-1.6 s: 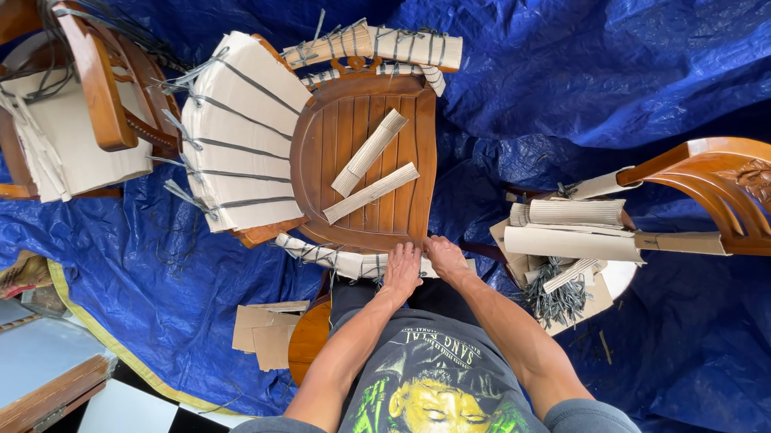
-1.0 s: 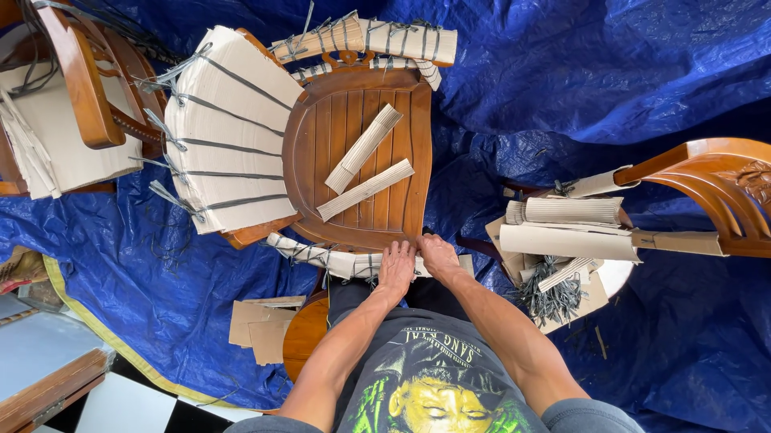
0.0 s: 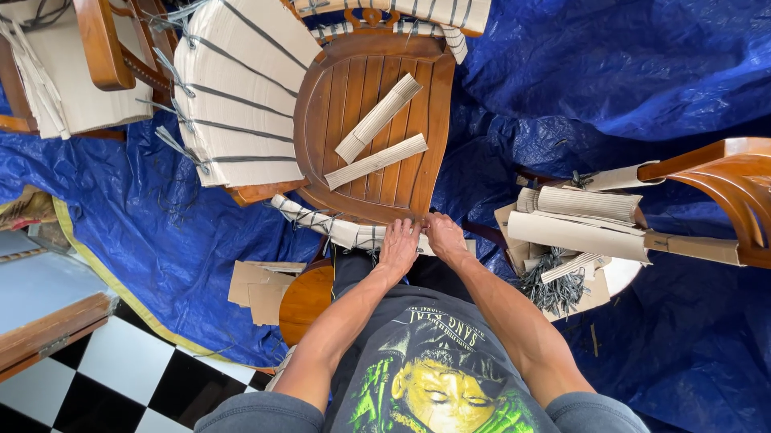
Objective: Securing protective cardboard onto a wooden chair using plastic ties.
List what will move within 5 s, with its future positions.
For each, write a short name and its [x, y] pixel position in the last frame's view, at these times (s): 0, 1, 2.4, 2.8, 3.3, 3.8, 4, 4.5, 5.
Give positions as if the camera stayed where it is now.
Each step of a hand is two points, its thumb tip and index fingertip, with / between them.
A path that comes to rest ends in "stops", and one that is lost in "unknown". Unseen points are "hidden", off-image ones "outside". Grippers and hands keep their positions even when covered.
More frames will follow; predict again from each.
wooden armchair partly wrapped in cardboard: [349, 124] [340, 132] [349, 132] [346, 117] [340, 117] [361, 132] [369, 131] [375, 124] [387, 109]
corrugated cardboard strip: [378, 117] [378, 117] [378, 117] [378, 117] [378, 117] [378, 117] [378, 117] [378, 117] [419, 106]
corrugated cardboard strip: [376, 161] [376, 161] [376, 161] [376, 161] [376, 161] [376, 161] [376, 161] [376, 161] [410, 156]
left hand: [413, 253]/[417, 225] [207, 128]/[171, 118] [212, 128]/[176, 119] [214, 129]/[180, 115] [185, 117]/[161, 100] [215, 100]/[197, 80] [234, 78]/[219, 59] [268, 55]/[227, 3] [418, 160]/[424, 99]
right hand: [425, 229]/[427, 226] [418, 237]/[428, 233] [431, 235]/[437, 229] [442, 224]/[432, 228] [424, 243]/[411, 245] [421, 279]/[409, 278] [429, 274]/[415, 273] [454, 245]/[439, 252] [458, 230]/[445, 232]

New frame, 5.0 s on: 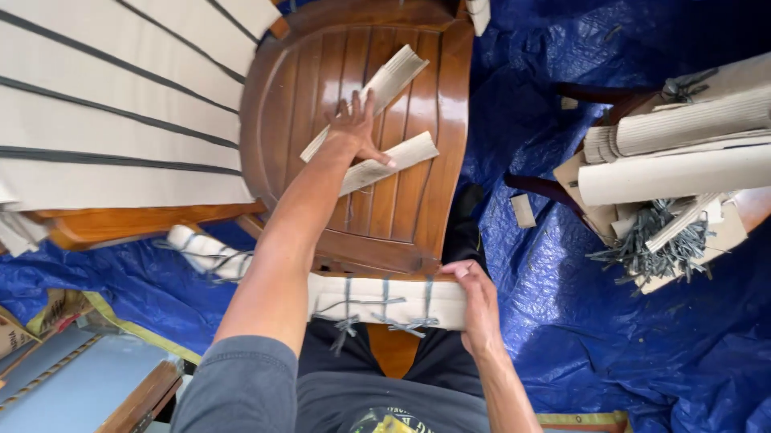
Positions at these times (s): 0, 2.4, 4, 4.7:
wooden armchair partly wrapped in cardboard: [313, 142] [266, 139] stops
corrugated cardboard strip: [371, 99] [251, 359] [404, 371] [540, 339]
corrugated cardboard strip: [383, 165] [187, 381] [398, 385] [539, 348]
long folded cardboard strip with torn edge: [678, 224] [678, 224] [678, 224] [680, 275]
left hand: [392, 170]/[373, 89] [231, 380]/[223, 364] [404, 422]/[387, 384] [550, 359]/[542, 320]
right hand: [462, 269]/[447, 273] [539, 275]/[522, 193] [508, 412]/[517, 412] [688, 366]/[709, 363]

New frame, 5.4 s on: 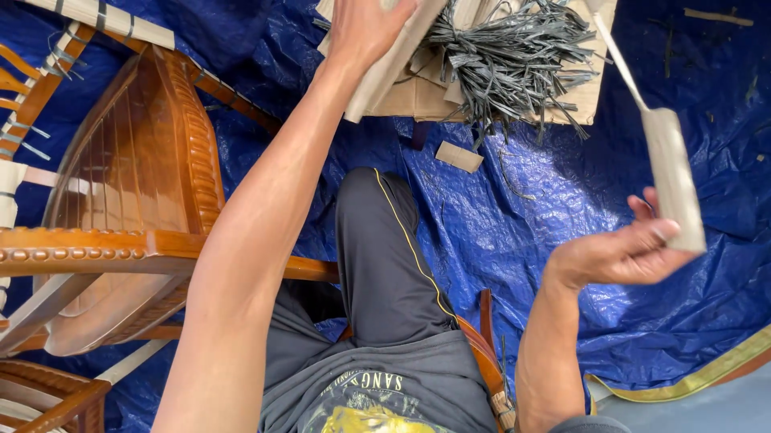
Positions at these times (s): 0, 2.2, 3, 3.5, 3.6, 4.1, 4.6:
long folded cardboard strip with torn edge: [660, 138] [243, 351] [129, 404] [120, 412] [110, 420] [115, 417] [114, 413]
bundle of gray plastic ties: [506, 54] hidden [191, 322] [191, 329] [192, 328] [174, 352] [174, 362]
left hand: [415, 2]/outside [262, 340]/[272, 336] [152, 396]/[169, 362] [165, 391]/[165, 364] [163, 401]/[153, 374] [168, 395]/[165, 376] [159, 390]/[165, 373]

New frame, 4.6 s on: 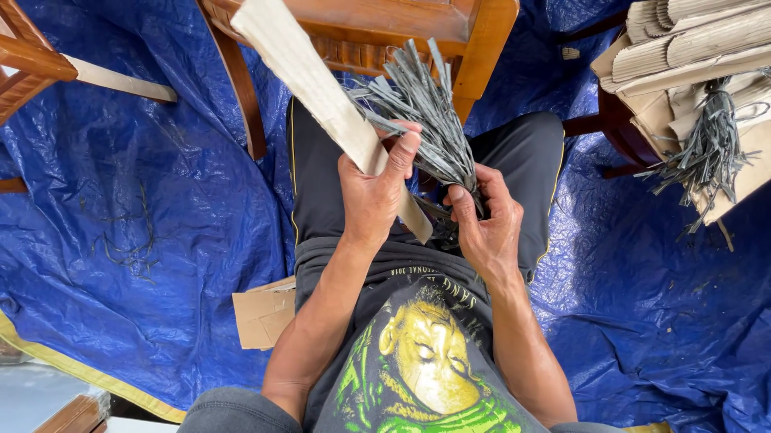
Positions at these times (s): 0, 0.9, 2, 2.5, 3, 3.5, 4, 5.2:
long folded cardboard strip with torn edge: [334, 111] [280, 105] [443, 95] [410, 122] [430, 128] [462, 125] [404, 103] hidden
bundle of gray plastic ties: [434, 132] [431, 136] [481, 107] [461, 130] [471, 137] [483, 145] [450, 123] [494, 223]
single gray plastic tie: hidden hidden hidden [514, 132] [540, 121] [611, 148] [665, 255] hidden
left hand: [414, 139]/[416, 131] [368, 120]/[367, 110] [460, 168]/[454, 150] [448, 174]/[435, 180] [459, 192]/[437, 190] [462, 204]/[449, 183] [457, 184]/[442, 179] unknown
right hand: [455, 185]/[461, 170] [466, 184]/[467, 173] [471, 175]/[488, 152] [526, 147]/[522, 138] [539, 118]/[538, 128] outside/[746, 93] [679, 150]/[676, 145] [477, 247]/[489, 223]

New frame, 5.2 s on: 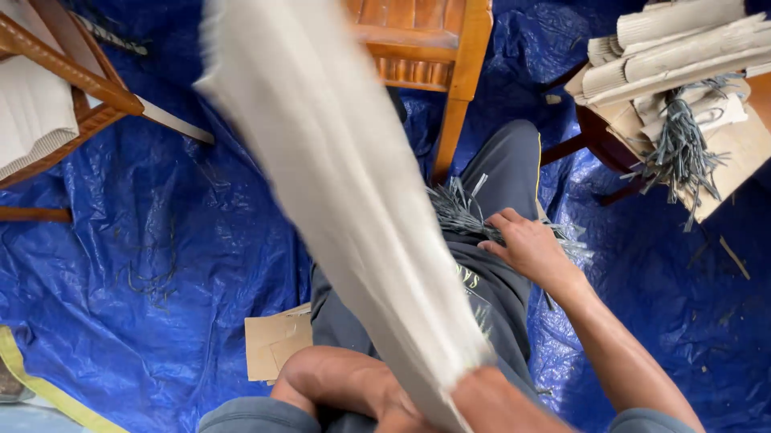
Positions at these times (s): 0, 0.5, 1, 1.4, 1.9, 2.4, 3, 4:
long folded cardboard strip with torn edge: hidden hidden [349, 201] [220, 237] [270, 163] [293, 149] [315, 142] [338, 148]
bundle of gray plastic ties: [494, 226] [497, 240] [494, 249] [489, 235] [486, 197] [479, 146] [463, 154] [477, 157]
single gray plastic tie: hidden hidden hidden hidden [370, 201] [376, 180] hidden hidden
right hand: [481, 247]/[490, 226] [481, 255]/[488, 241] [469, 259]/[474, 245] [490, 253]/[493, 241] [496, 213]/[497, 201] [482, 169]/[485, 165] [456, 163]/[460, 150] [495, 151]/[491, 132]

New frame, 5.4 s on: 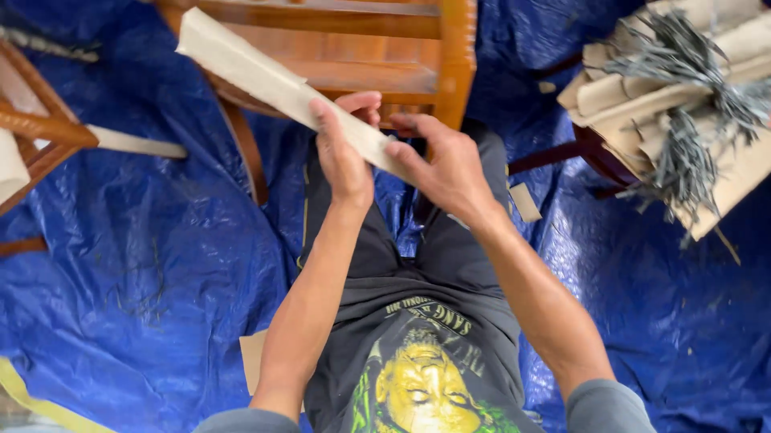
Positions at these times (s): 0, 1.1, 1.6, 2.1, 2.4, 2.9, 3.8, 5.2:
long folded cardboard strip with torn edge: [295, 96] [273, 40] [280, 45] [261, 34] [252, 31] [282, 36] [294, 46] [288, 40]
single gray plastic tie: [401, 132] [399, 98] [361, 39] [349, 29] [355, 82] [363, 147] [346, 123] [359, 71]
left hand: [313, 108]/[371, 103] [210, 34]/[190, 37] [217, 26]/[222, 23] [248, 32]/[235, 10] [325, 43]/[321, 15] [342, 58]/[334, 25] [344, 64]/[340, 38] [347, 30]/[342, 11]
right hand: [389, 148]/[394, 121] [345, 32]/[354, 9] [340, 60]/[356, 29] [333, 53]/[354, 30] [334, 45]/[336, 3] [376, 103]/[362, 119] [364, 54]/[362, 49] [363, 37]/[362, 48]

